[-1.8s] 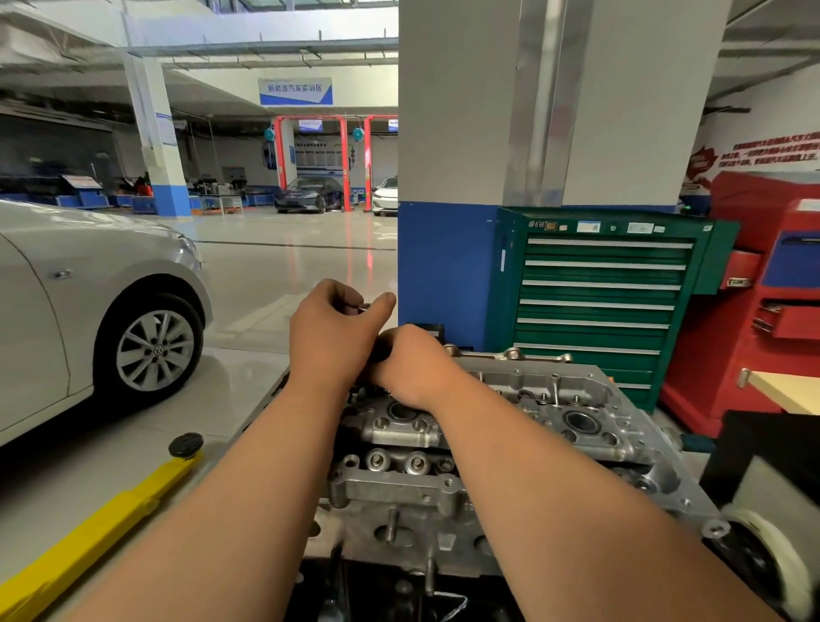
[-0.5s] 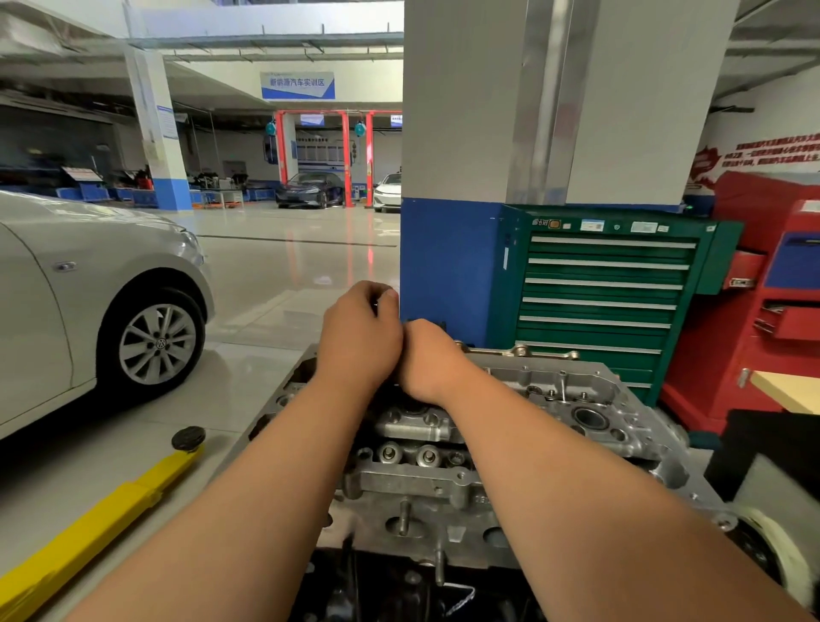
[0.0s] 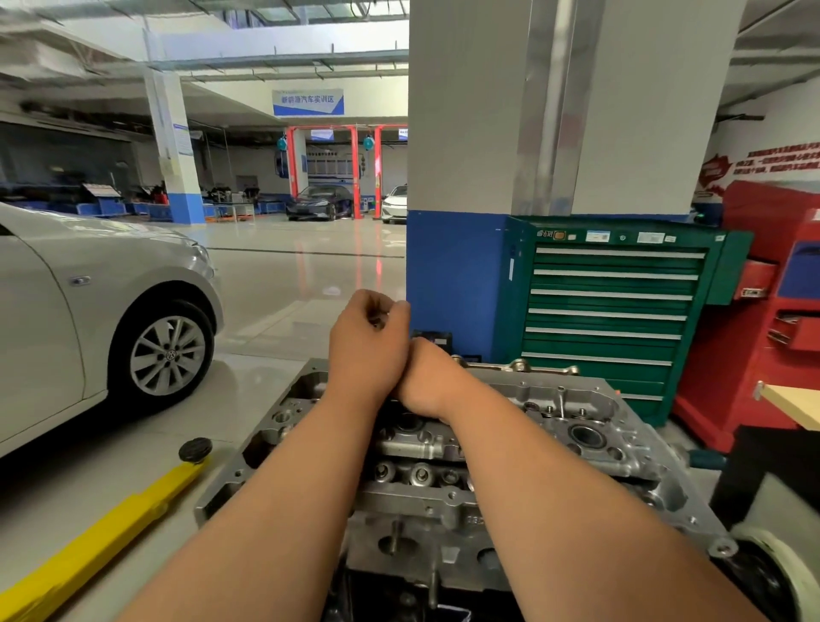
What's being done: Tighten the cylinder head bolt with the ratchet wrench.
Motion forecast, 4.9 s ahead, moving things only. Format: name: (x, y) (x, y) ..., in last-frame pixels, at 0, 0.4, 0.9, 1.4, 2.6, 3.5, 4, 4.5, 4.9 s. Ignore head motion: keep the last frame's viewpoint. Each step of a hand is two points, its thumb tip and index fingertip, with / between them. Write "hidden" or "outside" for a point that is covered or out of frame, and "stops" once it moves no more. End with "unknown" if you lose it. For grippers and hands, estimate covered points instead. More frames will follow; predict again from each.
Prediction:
left hand: (397, 299)/(394, 312) (394, 311)/(363, 329) (400, 318)/(378, 329) (390, 318)/(381, 311) (385, 329)/(380, 329) (392, 326)/(377, 329) (386, 330)/(389, 334) (406, 304)/(392, 332) (398, 314)/(369, 325)
right hand: (396, 380)/(395, 392) (370, 376)/(378, 382) (375, 379)/(383, 391) (393, 379)/(387, 392) (377, 374)/(376, 386) (381, 372)/(389, 385) (371, 374)/(372, 384) (387, 376)/(382, 380) (406, 347)/(392, 345)

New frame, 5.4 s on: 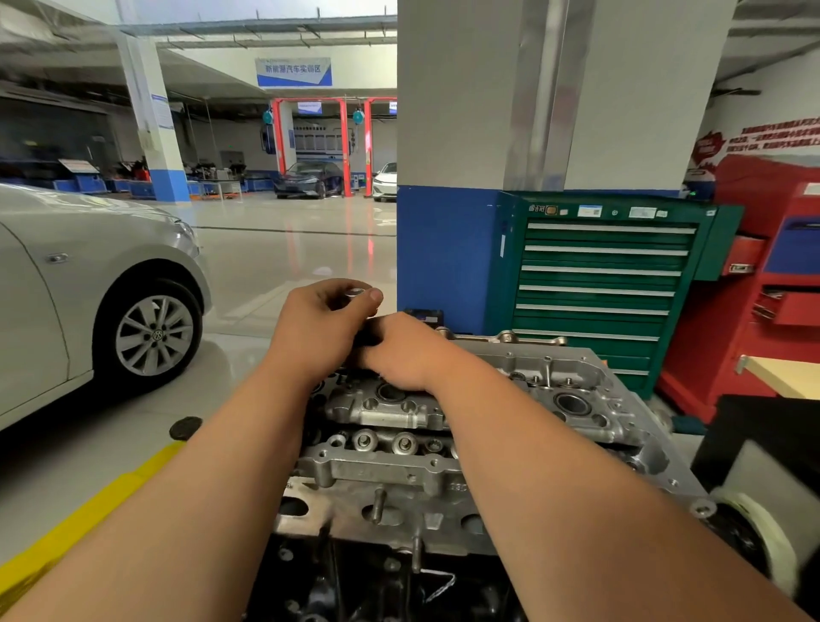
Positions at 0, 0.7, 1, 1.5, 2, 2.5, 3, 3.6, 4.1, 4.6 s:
left hand: (374, 290)/(378, 298) (374, 296)/(362, 303) (377, 293)/(352, 298) (367, 294)/(370, 298) (373, 296)/(375, 303) (375, 299)/(375, 304) (378, 299)/(373, 302) (376, 295)/(370, 299) (376, 293)/(363, 301) (363, 293)/(362, 289)
right hand: (355, 353)/(351, 361) (352, 346)/(356, 356) (357, 347)/(370, 357) (348, 345)/(363, 357) (355, 347)/(362, 359) (357, 348)/(367, 360) (349, 340)/(350, 350) (358, 342)/(366, 356) (359, 345)/(369, 356) (364, 346)/(371, 363)

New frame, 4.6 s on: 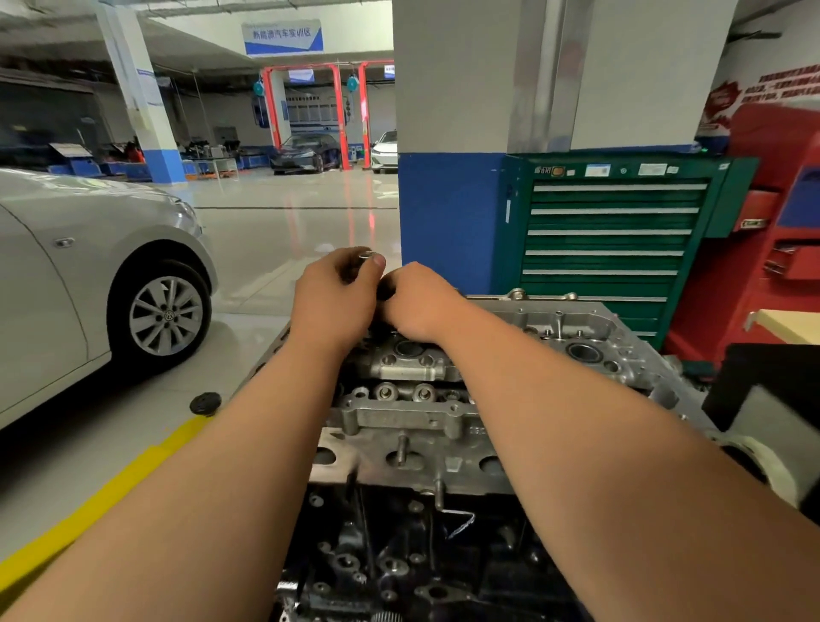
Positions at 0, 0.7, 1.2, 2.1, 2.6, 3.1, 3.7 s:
chrome socket with long black bit: (365, 268) (373, 269) (368, 269) (376, 271) (376, 296) (372, 299) (367, 298)
left hand: (377, 255)/(374, 251) (389, 259)/(368, 266) (389, 257)/(367, 277) (398, 259)/(385, 288) (382, 309)/(353, 315) (376, 306)/(375, 305) (379, 305)/(377, 306)
right hand: (379, 307)/(387, 324) (377, 306)/(385, 317) (383, 308)/(393, 314) (416, 270)/(398, 264) (335, 256)/(372, 262) (342, 253)/(387, 261) (343, 259)/(380, 270)

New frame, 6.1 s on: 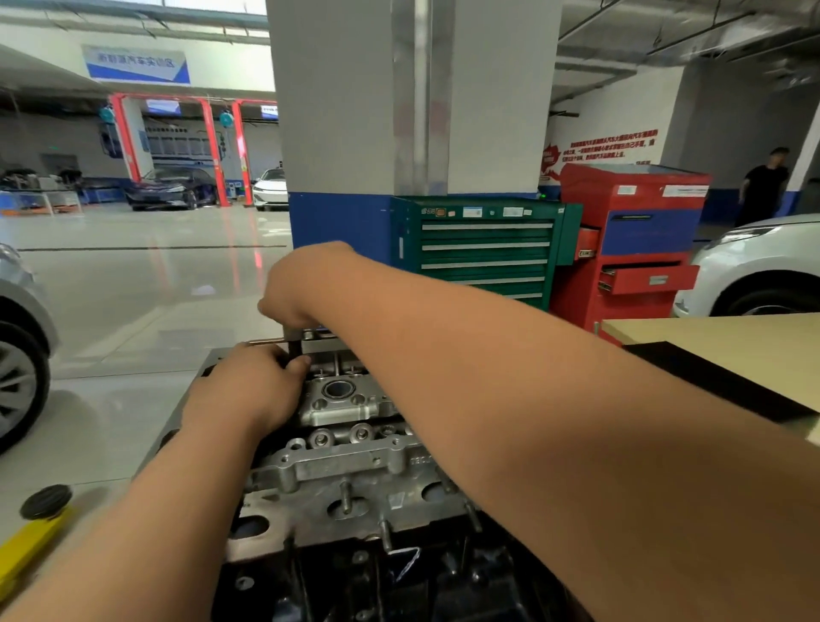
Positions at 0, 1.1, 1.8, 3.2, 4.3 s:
left hand: (307, 353)/(296, 377) (297, 351)/(293, 355) (298, 350)/(296, 365) (294, 349)/(293, 360) (304, 335)/(273, 332)
right hand: (283, 309)/(293, 313) (248, 311)/(302, 307) (261, 292)/(297, 310) (238, 310)/(295, 309) (306, 283)/(347, 331)

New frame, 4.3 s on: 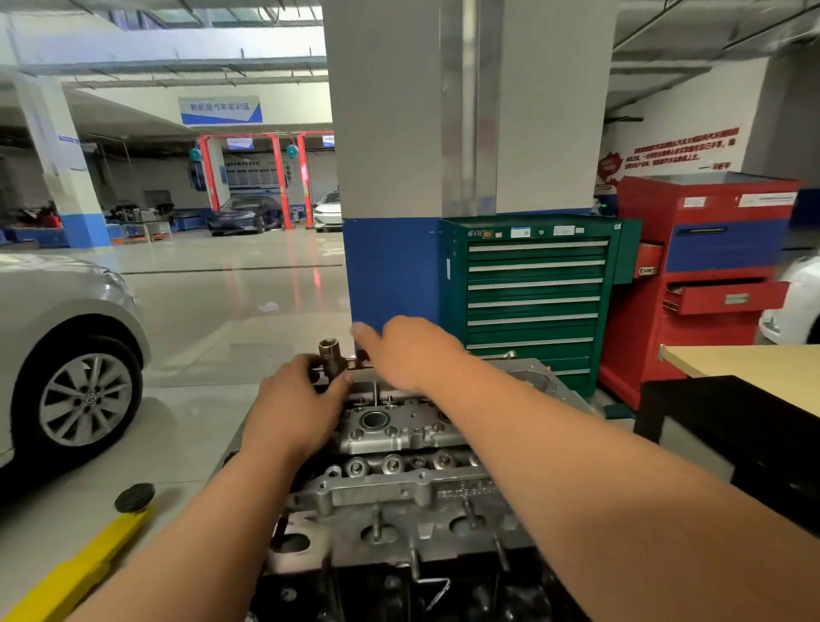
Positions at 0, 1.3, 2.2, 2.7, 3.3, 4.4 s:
chrome socket with long black bit: (332, 360) (336, 343) (333, 344) hidden hidden hidden
left hand: (347, 367)/(322, 362) (351, 324)/(350, 337) (360, 333)/(344, 345) (351, 324)/(353, 343) (349, 336)/(353, 352) (359, 340)/(355, 353)
right hand: (349, 321)/(386, 364) (402, 357)/(427, 391) (400, 359)/(424, 391) (402, 362)/(426, 392) stops

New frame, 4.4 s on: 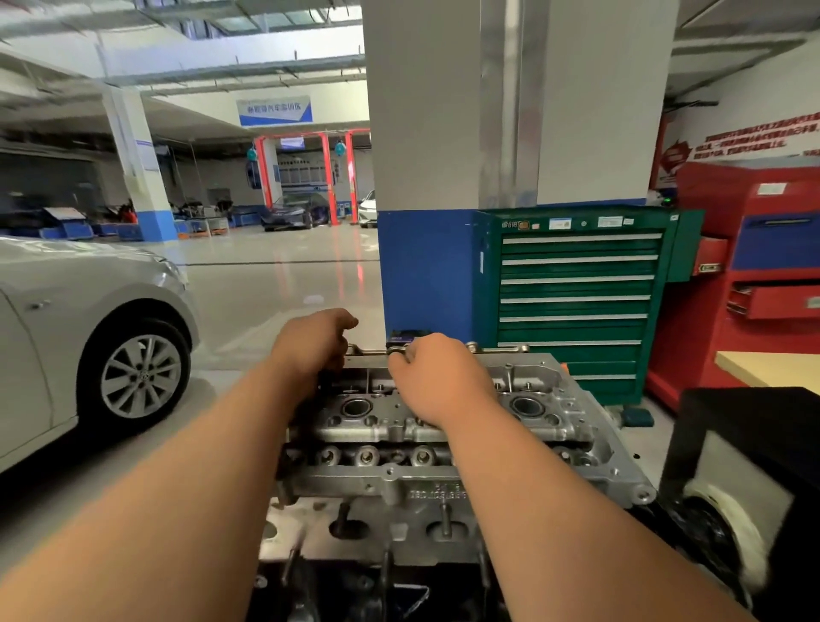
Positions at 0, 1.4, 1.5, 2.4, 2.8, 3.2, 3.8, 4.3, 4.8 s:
chrome socket with long black bit: hidden (322, 370) (324, 370) (317, 305) (324, 321) (321, 321) hidden hidden hidden
left hand: (351, 324)/(343, 337) (343, 326)/(297, 344) (345, 318)/(295, 344) (333, 291)/(338, 319) (343, 306)/(340, 317) (336, 305)/(339, 324) (346, 319)/(330, 334) (385, 314)/(382, 343) (373, 311)/(370, 340)

